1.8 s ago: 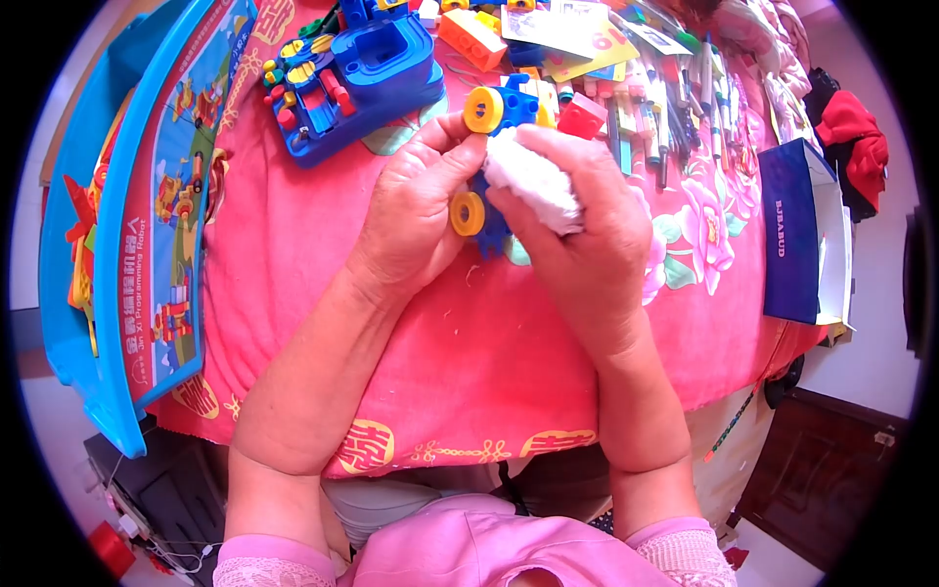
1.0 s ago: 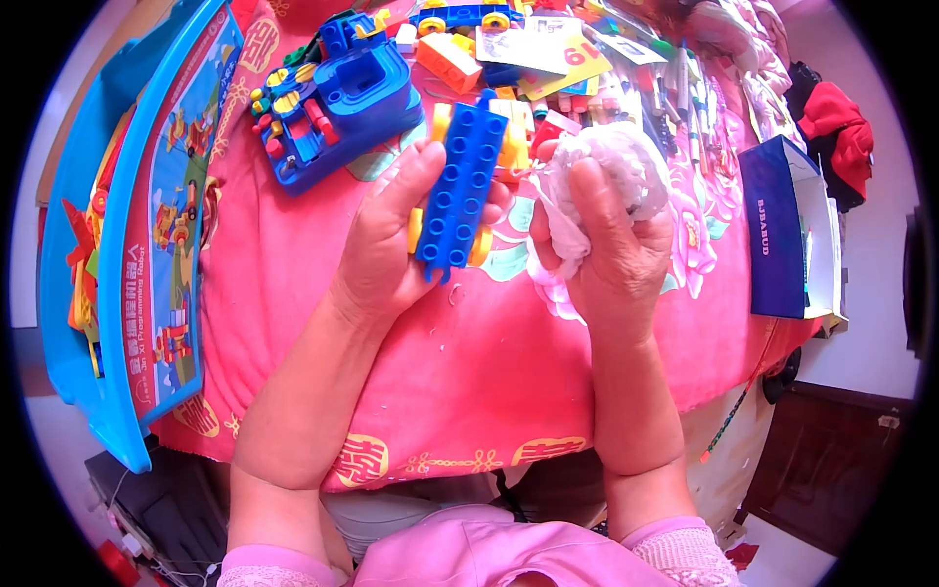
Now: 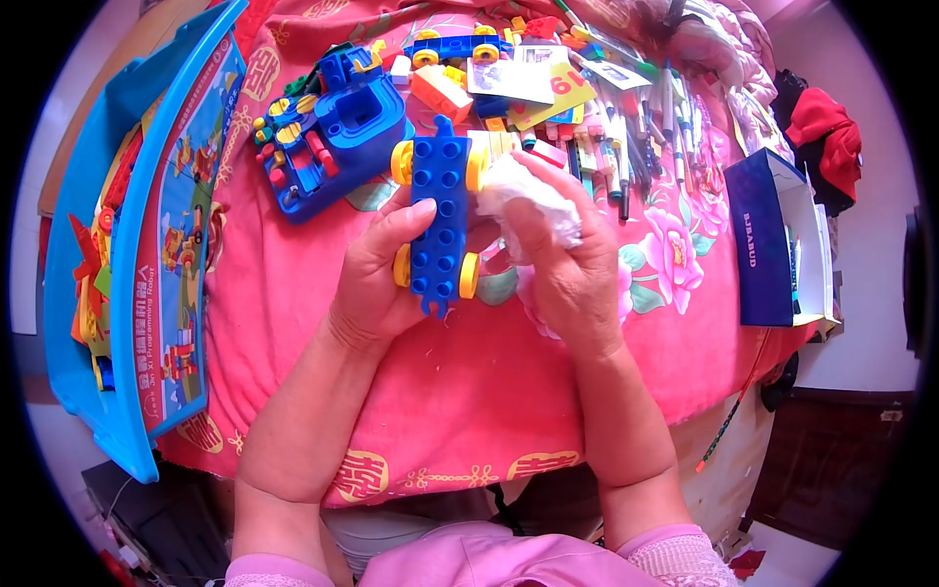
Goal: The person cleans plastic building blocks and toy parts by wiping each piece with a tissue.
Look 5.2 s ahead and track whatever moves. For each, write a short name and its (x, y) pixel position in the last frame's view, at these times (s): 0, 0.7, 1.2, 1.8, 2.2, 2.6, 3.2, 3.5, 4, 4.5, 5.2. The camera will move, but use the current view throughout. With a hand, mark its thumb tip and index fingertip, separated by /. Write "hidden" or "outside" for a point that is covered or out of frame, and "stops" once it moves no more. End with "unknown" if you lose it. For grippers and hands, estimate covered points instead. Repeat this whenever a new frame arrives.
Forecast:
blue toy car base with yellow wheels: (439, 216) (443, 214) (444, 190) (429, 190) (311, 187) (53, 255) (104, 251) hidden hidden hidden hidden
crumpled white tissue: (528, 198) (551, 206) (488, 280) (536, 226) (525, 227) (538, 228) (539, 209) (516, 219) (511, 246) (520, 221) (529, 229)
left hand: (424, 200)/(468, 161) (431, 193)/(475, 166) (404, 164)/(456, 158) (421, 167)/(431, 146) (281, 209)/(302, 159) unknown
right hand: (516, 204)/(517, 160) (573, 184)/(556, 163) (476, 293)/(471, 249) (557, 202)/(524, 200) (532, 196)/(516, 189) (544, 193)/(530, 193) (571, 175)/(536, 165) (559, 180)/(533, 172) (609, 182)/(573, 156) (554, 206)/(543, 176) (551, 197)/(546, 179)

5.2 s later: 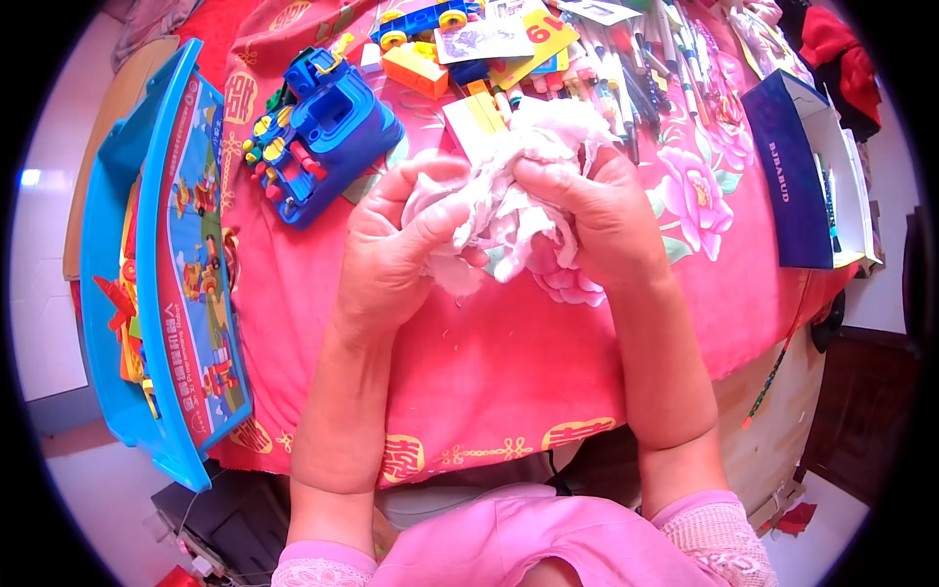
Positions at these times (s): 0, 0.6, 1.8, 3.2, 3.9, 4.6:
crumpled white tissue: (511, 198) (436, 231) (576, 157) (533, 171) (542, 167) (541, 172)
pink building brick: (462, 125) (462, 125) (462, 125) (456, 220) stops
flat orange building brick: (481, 114) (481, 114) (481, 114) (484, 239) stops
flat orange building brick: (493, 110) (493, 110) (493, 110) (500, 238) stops
left hand: (454, 200)/(462, 166) (411, 172)/(451, 138) (544, 281)/(537, 240) (465, 220)/(444, 164) (461, 210)/(455, 159) (465, 217)/(457, 162)
right hand: (528, 159)/(521, 141) (464, 259)/(457, 202) (574, 155)/(561, 121) (477, 195)/(496, 162) (484, 192)/(493, 171) (478, 209)/(495, 184)

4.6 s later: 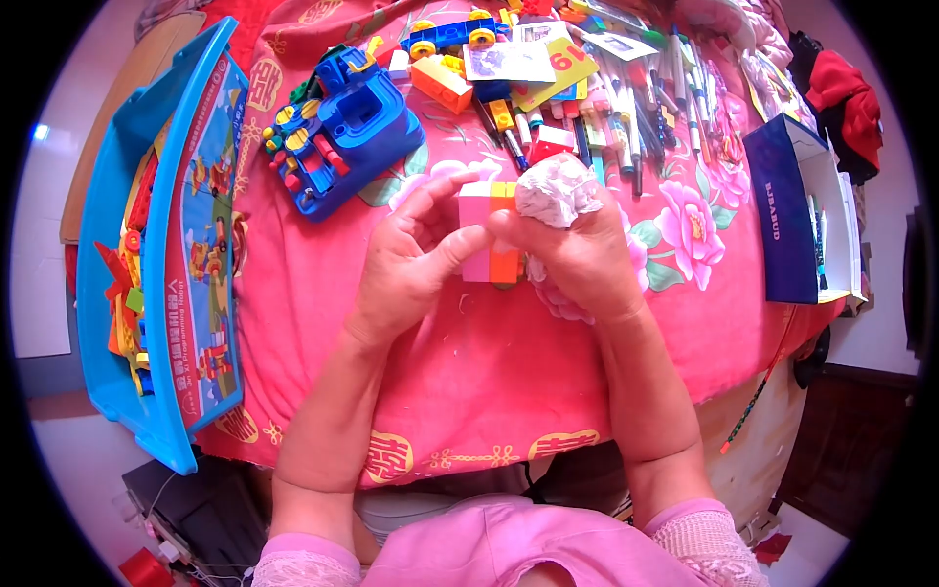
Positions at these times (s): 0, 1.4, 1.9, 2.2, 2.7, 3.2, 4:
crumpled white tissue: (558, 194) (544, 205) (564, 221) (558, 207) (554, 205) (544, 237) (549, 210)
pink building brick: (475, 232) (473, 243) (452, 222) (483, 255) (469, 242) (452, 228) (460, 227)
flat orange building brick: (499, 247) hidden (498, 211) stops
flat orange building brick: (512, 252) hidden (501, 223) stops
left hand: (483, 228)/(479, 176) (454, 204)/(475, 188) (426, 193)/(468, 171) (500, 257)/(498, 209) (435, 198)/(483, 197) (433, 195)/(464, 188) (429, 187)/(460, 163)
right hand: (497, 222)/(514, 200) (512, 205)/(535, 181) (525, 222)/(540, 200) (522, 207)/(532, 202) (514, 205)/(536, 180) (513, 239)/(531, 195) (530, 205)/(550, 178)

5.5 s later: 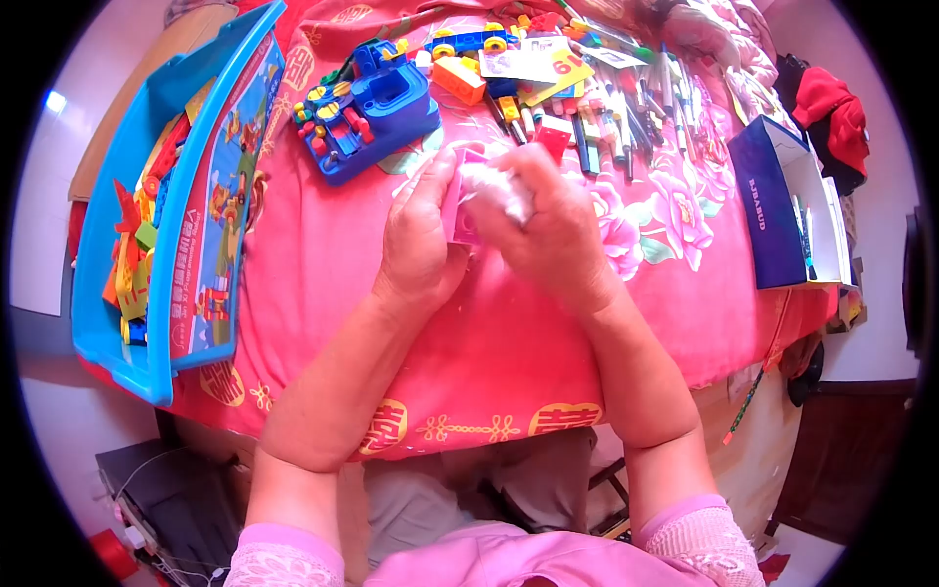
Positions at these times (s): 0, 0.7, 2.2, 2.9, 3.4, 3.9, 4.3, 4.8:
crumpled white tissue: (496, 191) (504, 183) (625, 162) (576, 146) (515, 151) (494, 181) (562, 161) (567, 162)
pink building brick: (461, 201) (469, 219) (160, 193) (160, 193) (160, 193) (160, 193) (160, 193) hidden
flat orange building brick: (504, 188) (504, 188) (504, 188) (476, 175) (486, 186) (490, 148) (483, 169) (512, 178)
flat orange building brick: (506, 200) (506, 200) (506, 200) (465, 172) (476, 185) (479, 146) (472, 166) (519, 184)
left hand: (437, 153)/(474, 144) (464, 160)/(485, 148) (509, 201)/(498, 157) (463, 150)/(500, 163) (468, 147)/(494, 158) (463, 150)/(495, 160) (468, 137)/(494, 145) (529, 197)/(540, 168)
right hand: (475, 201)/(496, 174) (486, 192)/(510, 162) (599, 156)/(597, 145) (549, 144)/(563, 137) (505, 161)/(515, 130) (492, 188)/(516, 173) (539, 159)/(550, 149) (550, 155)/(555, 153)

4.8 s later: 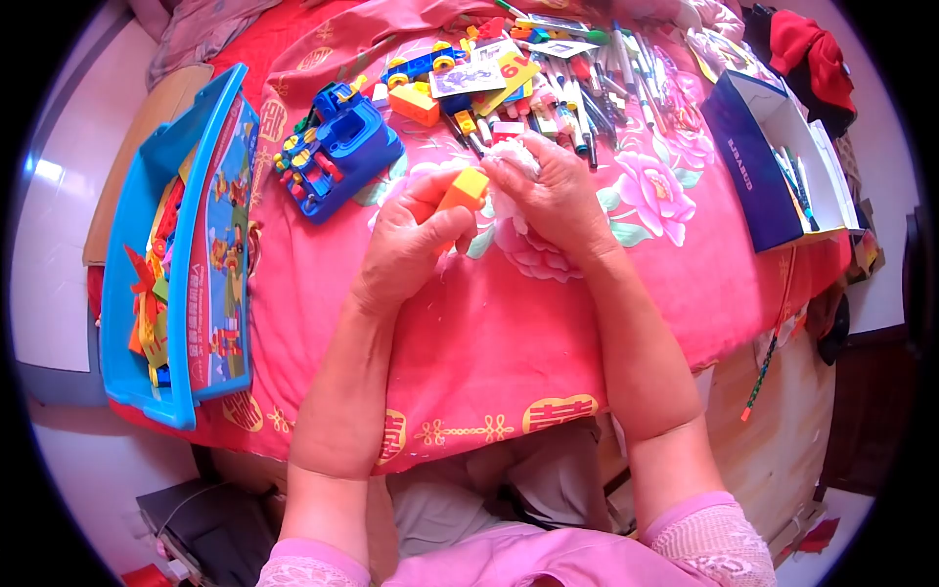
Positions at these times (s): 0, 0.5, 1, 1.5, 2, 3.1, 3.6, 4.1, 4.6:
crumpled white tissue: (512, 164) (527, 155) (511, 161) (483, 217) (508, 166) (516, 178) (519, 172) (492, 186) (499, 177)
flat orange building brick: (464, 191) (463, 188) (454, 202) (412, 189) (427, 183) (426, 185) (425, 184) (433, 187) (437, 200)
flat orange building brick: (472, 195) (473, 189) (457, 207) (427, 189) (434, 195) (471, 167) (472, 166) (448, 186) (454, 189)
left hand: (467, 208)/(481, 177) (466, 204)/(468, 170) (451, 192)/(465, 182) (395, 168)/(434, 158) (396, 165)/(438, 161) (396, 169)/(424, 155) (391, 169)/(424, 157) (437, 182)/(434, 157) (439, 183)/(445, 161)
right hand: (491, 162)/(501, 158) (502, 144)/(500, 145) (486, 153)/(494, 149) (456, 217)/(450, 207) (478, 164)/(478, 160) (488, 179)/(483, 175) (488, 177)/(480, 167) (451, 214)/(470, 186) (461, 184)/(476, 170)

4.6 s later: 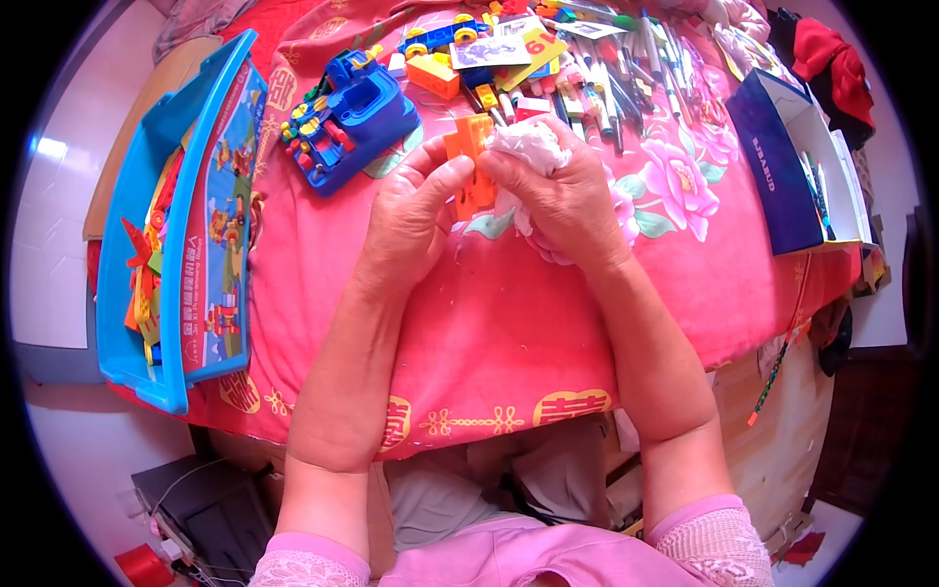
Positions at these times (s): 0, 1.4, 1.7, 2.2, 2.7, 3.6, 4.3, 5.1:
crumpled white tissue: (528, 153) (494, 186) (533, 150) (526, 160) (529, 153) (496, 183) (465, 227) (477, 212)
flat orange building brick: (459, 173) (436, 177) (454, 193) (469, 222) (440, 188) (448, 173) (432, 169) (427, 173)
flat orange building brick: (478, 161) (454, 182) (464, 196) (480, 229) (449, 192) (457, 163) (450, 163) (444, 170)
left hand: (462, 155)/(468, 132) (416, 140)/(452, 135) (431, 147)/(473, 154) (459, 151)/(480, 150) (427, 153)/(471, 147) (428, 140)/(442, 131) (409, 147)/(447, 139) (406, 138)/(448, 132)
right hand: (487, 157)/(502, 144) (471, 197)/(485, 170) (502, 151)/(510, 137) (500, 158)/(501, 150) (504, 143)/(516, 134) (468, 192)/(472, 187) (457, 236)/(461, 205) (452, 236)/(468, 197)

